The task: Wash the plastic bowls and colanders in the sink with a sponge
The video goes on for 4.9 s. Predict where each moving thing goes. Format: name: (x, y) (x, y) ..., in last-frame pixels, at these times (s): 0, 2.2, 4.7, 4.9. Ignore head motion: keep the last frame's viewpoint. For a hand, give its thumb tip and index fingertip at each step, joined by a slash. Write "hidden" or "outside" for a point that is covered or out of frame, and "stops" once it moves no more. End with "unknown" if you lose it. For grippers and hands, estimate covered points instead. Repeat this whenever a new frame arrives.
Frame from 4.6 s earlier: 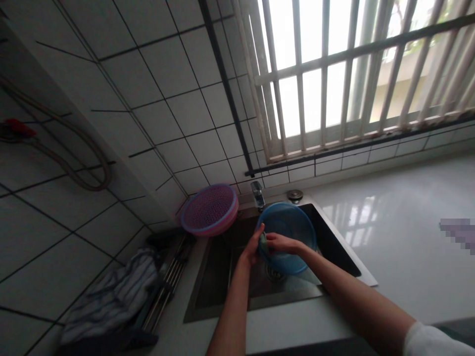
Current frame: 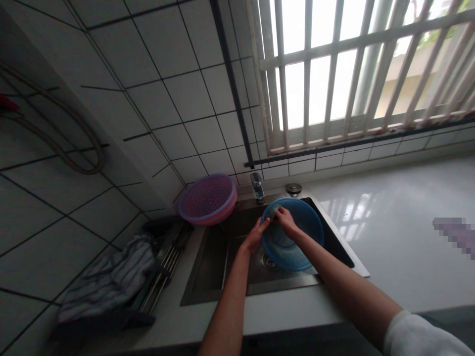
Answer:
green sponge: (273, 214) (264, 230) (273, 214) (262, 231)
right hand: (271, 211)/(270, 212) (261, 225)/(262, 227) (272, 209)/(270, 211) (258, 232)/(260, 236)

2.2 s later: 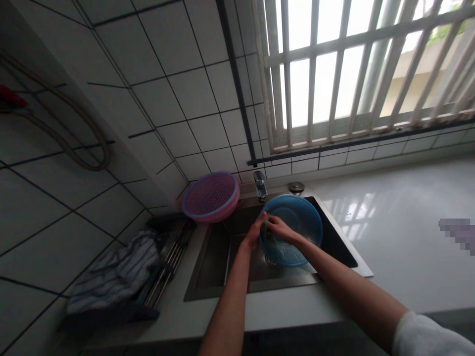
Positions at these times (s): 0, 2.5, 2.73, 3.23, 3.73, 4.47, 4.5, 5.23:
green sponge: (266, 227) (275, 212) (264, 229) (266, 223) (277, 212) (269, 224) (266, 227) (263, 230)
right hand: (263, 222)/(263, 225) (274, 207)/(272, 209) (260, 230)/(262, 234) (266, 220)/(265, 224) (278, 203)/(275, 207) (267, 219)/(267, 222) (265, 223)/(265, 227) (260, 229)/(261, 232)

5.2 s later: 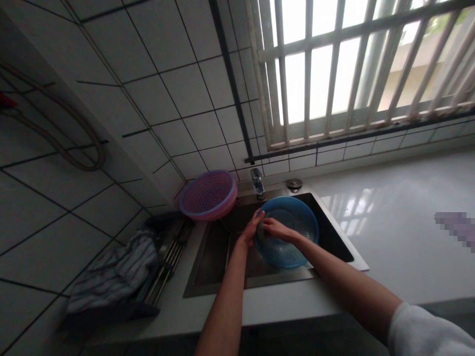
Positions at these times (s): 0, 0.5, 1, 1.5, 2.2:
green sponge: (260, 227) (259, 229) (262, 227) (271, 213) (262, 227)
right hand: (257, 227)/(258, 229) (257, 232)/(260, 235) (258, 225)/(260, 229) (270, 208)/(268, 211) (259, 226)/(260, 229)

